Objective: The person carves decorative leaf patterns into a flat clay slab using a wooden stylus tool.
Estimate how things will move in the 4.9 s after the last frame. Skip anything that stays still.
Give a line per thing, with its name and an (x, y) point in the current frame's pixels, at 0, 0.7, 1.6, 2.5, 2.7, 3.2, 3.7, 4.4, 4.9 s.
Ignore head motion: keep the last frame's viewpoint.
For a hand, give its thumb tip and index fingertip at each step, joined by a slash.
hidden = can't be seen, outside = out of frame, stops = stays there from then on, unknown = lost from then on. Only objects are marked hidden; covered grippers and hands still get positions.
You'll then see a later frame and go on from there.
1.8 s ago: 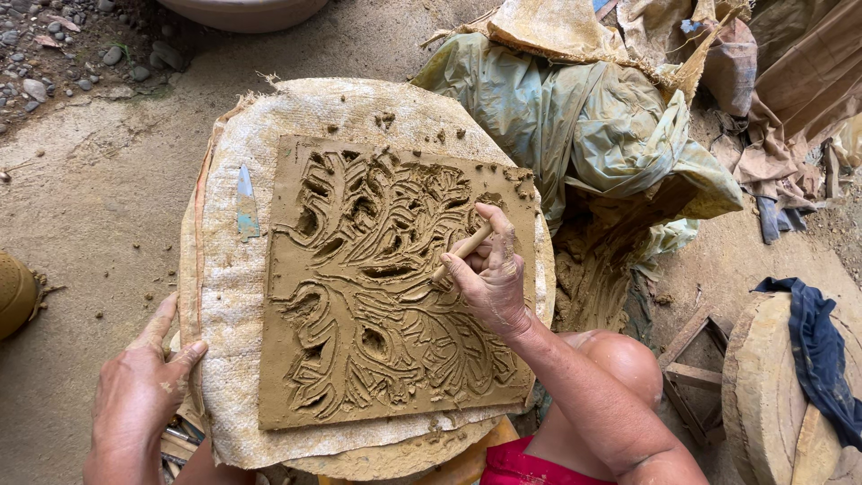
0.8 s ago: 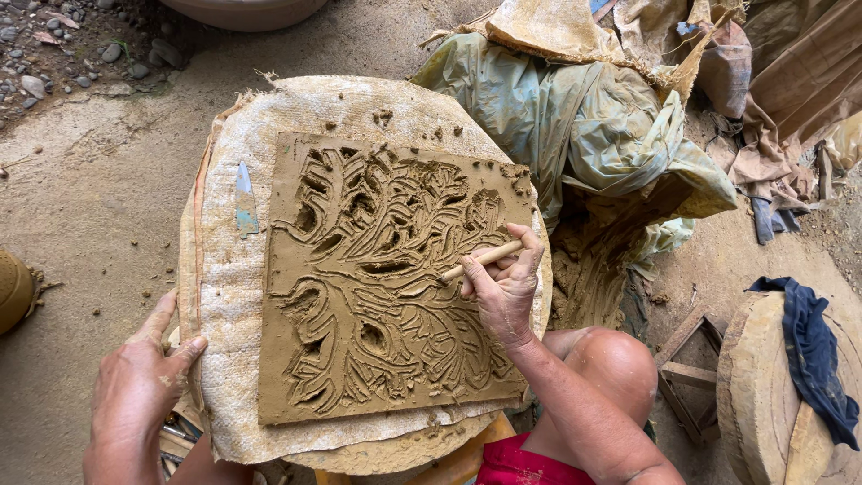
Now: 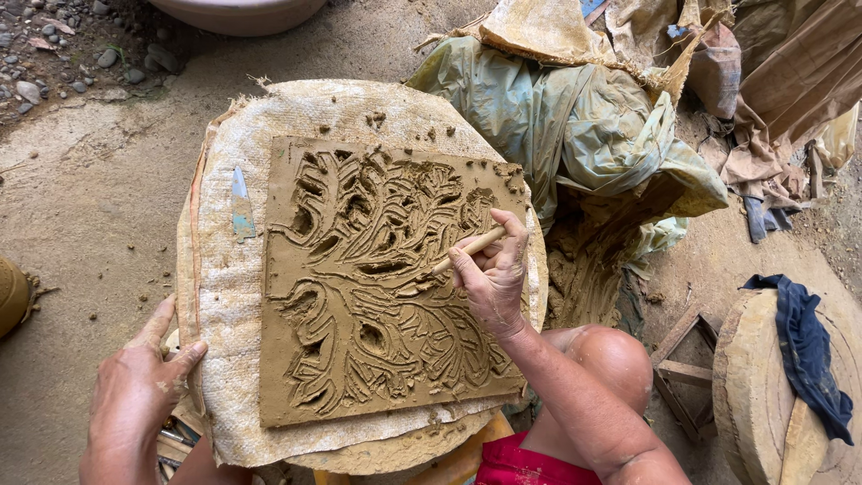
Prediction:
wooden carving stylus: (466, 252) (460, 252) (475, 252) (468, 284) (462, 288) (457, 284) (482, 282) (471, 269) (484, 260)
wooden carving stylus: hidden hidden hidden (317, 314) (317, 314) (310, 316) (302, 315) (309, 318) (287, 328)
left hand: (204, 348)/(171, 301) (204, 350)/(171, 303) (179, 324)/(153, 307) (384, 301)/(402, 283) (388, 299)/(403, 281) (395, 285)/(397, 272) (378, 299)/(398, 277) (381, 296)/(405, 270) (367, 289)/(374, 277)
right hand: (456, 250)/(491, 213) (450, 250)/(483, 210) (464, 251)/(500, 215) (456, 291)/(491, 267) (448, 293)/(479, 273) (447, 291)/(486, 275) (482, 283)/(517, 252) (458, 271)/(488, 239) (473, 259)/(504, 228)

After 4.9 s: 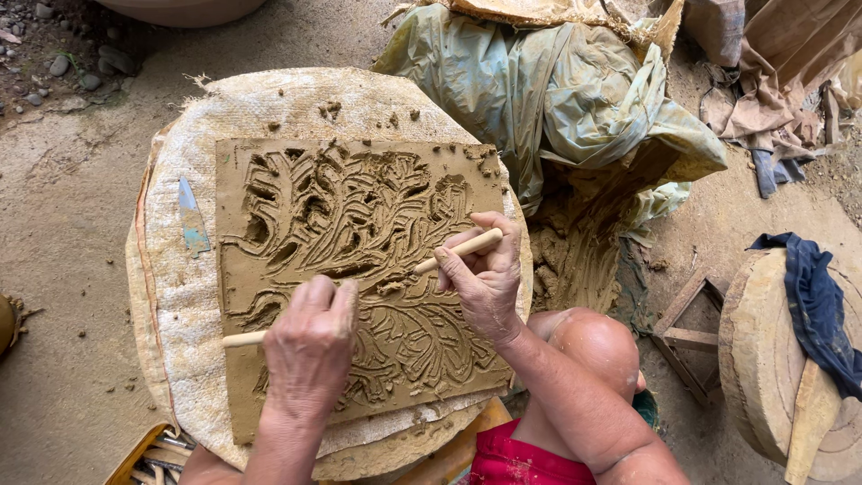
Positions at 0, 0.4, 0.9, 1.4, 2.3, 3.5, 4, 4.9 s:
wooden carving stylus: (455, 252) (499, 237) (515, 228) (439, 296) (453, 254) (393, 297) (374, 301) (406, 289)
wooden carving stylus: (256, 338) (314, 313) hidden hidden hidden hidden hidden hidden
sack-covered turntable with carved clay slab: (349, 275) (349, 275) (349, 275) (349, 275) (353, 278) (335, 276) stops
left hand: (339, 290)/(345, 277) (391, 285)/(385, 289) (270, 414)/(271, 406) (382, 375)/(367, 350) (184, 386)/(159, 407) (138, 350)/(125, 330) (137, 343)/(128, 327) (129, 340)/(116, 328)
right hand: (444, 252)/(473, 216) (489, 229)/(526, 207) (503, 221)/(541, 196) (432, 299)/(447, 283) (445, 255)/(447, 245) (376, 303)/(383, 292) (363, 310)/(367, 299) (382, 291)/(393, 294)

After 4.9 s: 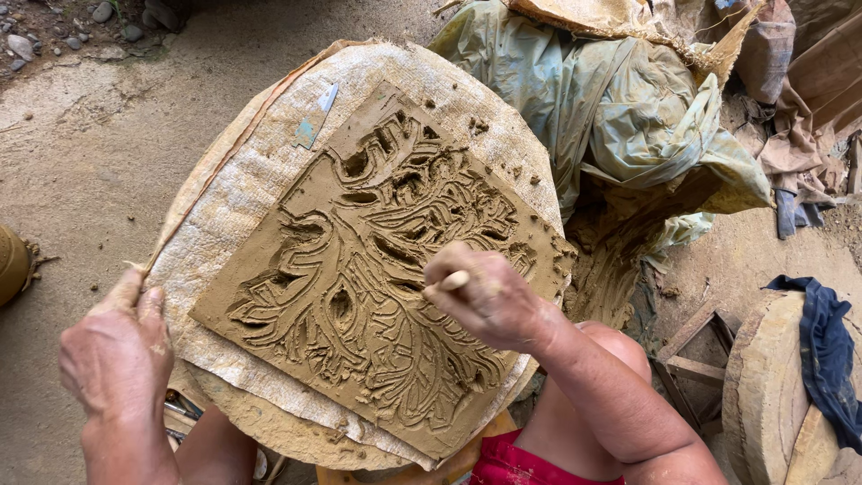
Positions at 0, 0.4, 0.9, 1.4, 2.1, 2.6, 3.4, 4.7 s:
wooden carving stylus: (448, 283) (429, 308) (472, 298) (433, 304) (437, 322) (427, 305) (449, 314) (553, 198)
wooden carving stylus: hidden (258, 331) hidden hidden (83, 431) (85, 440) (243, 368) (220, 434)
sack-covered turntable with carved clay slab: (377, 263) (377, 263) (377, 263) (377, 263) (377, 263) (377, 263) (377, 263) (323, 248)
left hand: (152, 299)/(140, 284) (379, 309)/(368, 280) (170, 292)/(154, 289) (57, 337)/(55, 325) (157, 310)/(165, 297) (161, 332)/(161, 277) (291, 326)/(285, 300) (136, 362)/(177, 343)
right hand: (424, 282)/(436, 287) (415, 331)/(416, 308) (452, 304)/(455, 296) (418, 312)/(419, 302) (421, 322)/(428, 319) (412, 312)/(416, 307) (447, 329)/(443, 319) (567, 197)/(564, 189)

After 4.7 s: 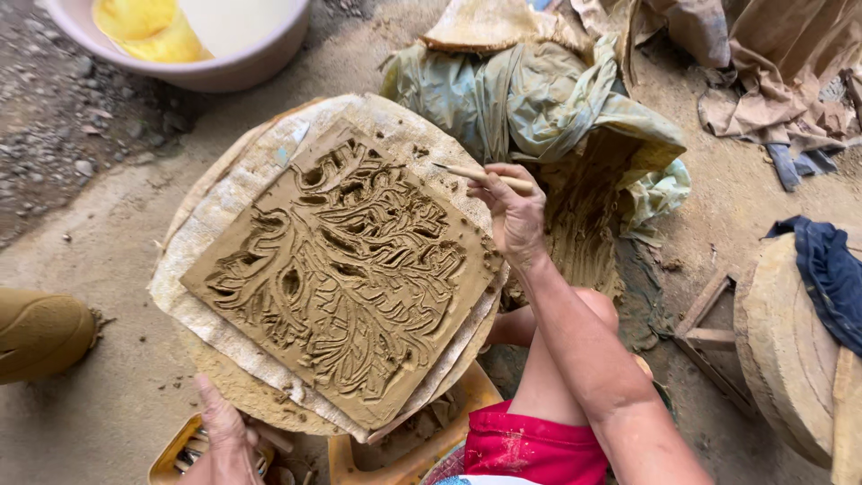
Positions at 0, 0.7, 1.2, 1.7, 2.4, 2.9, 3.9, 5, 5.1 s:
wooden carving stylus: (485, 176) (522, 244) (537, 259) (530, 255) (527, 244) (494, 228) (437, 244) (417, 251) (417, 251)
wooden carving stylus: (269, 436) (279, 436) (353, 433) (386, 446) hidden hidden hidden hidden hidden
sack-covered turntable with carved clay slab: (337, 269) (334, 260) (342, 254) (349, 263) (368, 314) (363, 285) (320, 252) stops
left hand: (202, 372)/(235, 363) (229, 375)/(223, 374) (319, 374)/(316, 396) (353, 384)/(338, 395) (260, 355)/(253, 344) (224, 352)/(210, 357) (238, 365)/(204, 345) stops
right hand: (494, 173)/(491, 167) (536, 235)/(526, 230) (535, 250)/(538, 247) (548, 244)/(527, 243) (506, 245)/(495, 232) (454, 234)/(448, 226) (405, 242)/(421, 249) (391, 249)/(409, 250) (393, 251)/(408, 250)

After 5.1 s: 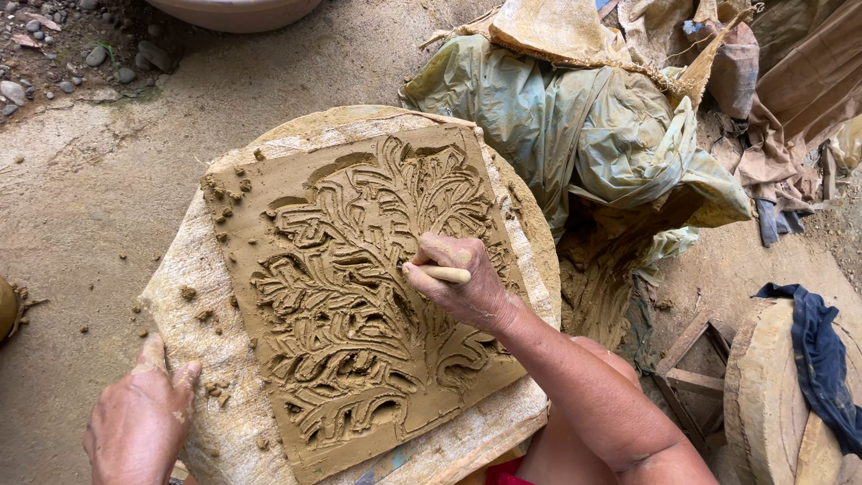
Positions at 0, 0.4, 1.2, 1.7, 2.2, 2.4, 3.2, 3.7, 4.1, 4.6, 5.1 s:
wooden carving stylus: (439, 272) (439, 273) (454, 283) (453, 312) (439, 263) (440, 259) (435, 262) (439, 303) (452, 325) (452, 277) (447, 271)
left hand: (195, 371)/(147, 343) (194, 368)/(146, 341) (273, 320)/(243, 296) (359, 330)/(347, 313) (168, 334)/(153, 310) (189, 339)/(164, 312) (215, 338)/(189, 312) (352, 337)/(318, 296) (365, 336)/(355, 318) (191, 318)/(195, 316) (214, 319)/(205, 309)
right hand: (410, 267)/(429, 269) (415, 269)/(428, 269) (407, 289)/(421, 295) (415, 324)/(422, 317) (407, 257)/(427, 264) (407, 256)/(426, 261) (413, 262)/(431, 263) (391, 313)/(415, 310) (412, 335)/(422, 328) (424, 283)/(442, 287) (422, 276)/(437, 286)

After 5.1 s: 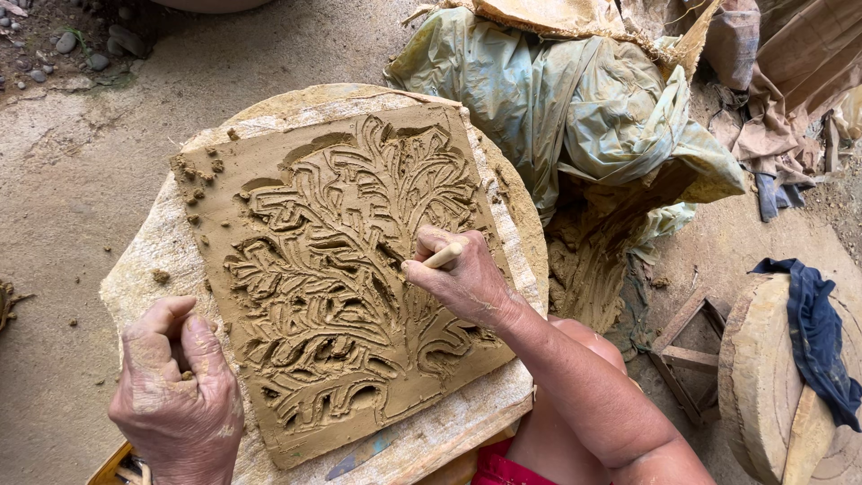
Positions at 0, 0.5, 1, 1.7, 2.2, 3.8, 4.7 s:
wooden carving stylus: (436, 259) (431, 258) (427, 258) (453, 271) (434, 321) (512, 211) (529, 207)
wooden carving stylus: hidden hidden hidden hidden (230, 366) hidden (346, 481)
left hand: (194, 313)/(183, 304) (193, 317)/(178, 306) (196, 321)/(184, 307) (250, 317)/(245, 300) (344, 336)/(346, 306) (384, 460)/(400, 456) (422, 423)/(440, 419)
right hand: (410, 265)/(426, 274) (406, 263)/(430, 267) (401, 262)/(423, 264) (400, 270)/(417, 282) (395, 336)/(403, 321) (475, 213)/(478, 204) (498, 206)/(500, 196)

